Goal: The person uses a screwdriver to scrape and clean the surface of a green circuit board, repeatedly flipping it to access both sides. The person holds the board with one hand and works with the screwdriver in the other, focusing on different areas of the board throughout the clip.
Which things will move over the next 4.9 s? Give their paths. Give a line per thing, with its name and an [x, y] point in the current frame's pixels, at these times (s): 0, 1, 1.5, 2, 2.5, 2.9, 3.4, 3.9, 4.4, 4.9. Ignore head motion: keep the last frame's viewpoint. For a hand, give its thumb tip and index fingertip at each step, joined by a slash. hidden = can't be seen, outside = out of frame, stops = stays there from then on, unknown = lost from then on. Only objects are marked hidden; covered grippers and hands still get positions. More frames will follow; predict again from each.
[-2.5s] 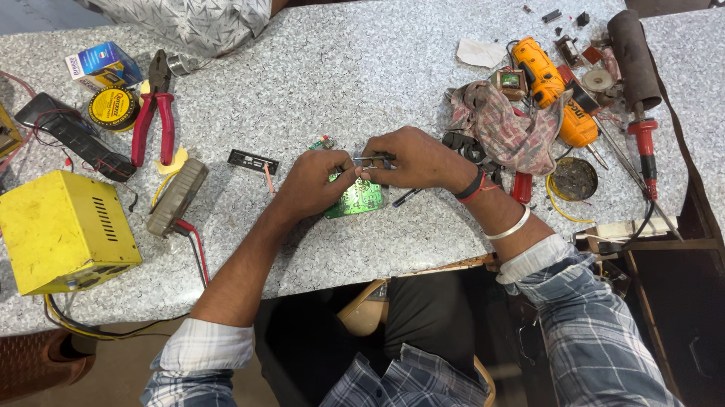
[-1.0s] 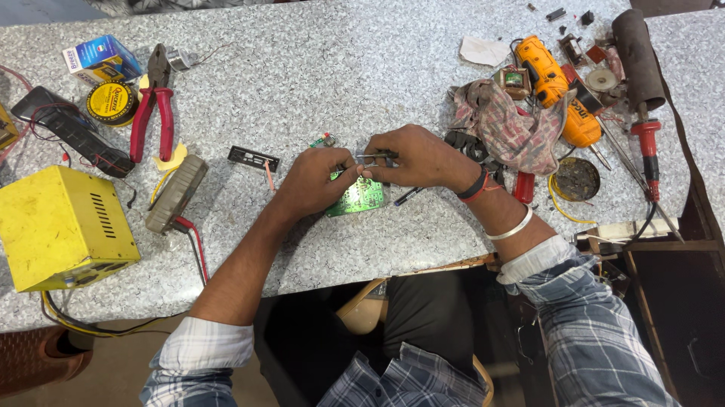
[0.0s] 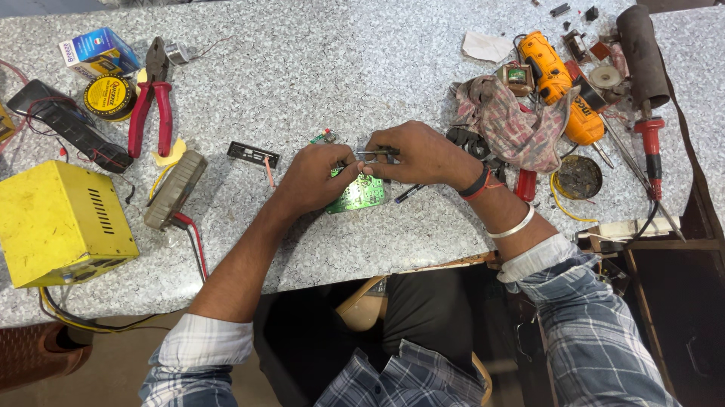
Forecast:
green circuit board: [353, 184] [353, 184] [354, 184] [353, 184] [354, 184] [354, 185] [354, 186] [354, 185] [342, 171] [344, 174]
left hand: [361, 167]/[348, 173] [362, 167]/[347, 173] [361, 166]/[345, 173] [361, 167]/[345, 173] [362, 167]/[345, 175] [361, 166]/[345, 173] [357, 166]/[344, 174] [357, 166]/[344, 173] [345, 150]/[335, 155] [350, 156]/[339, 160]

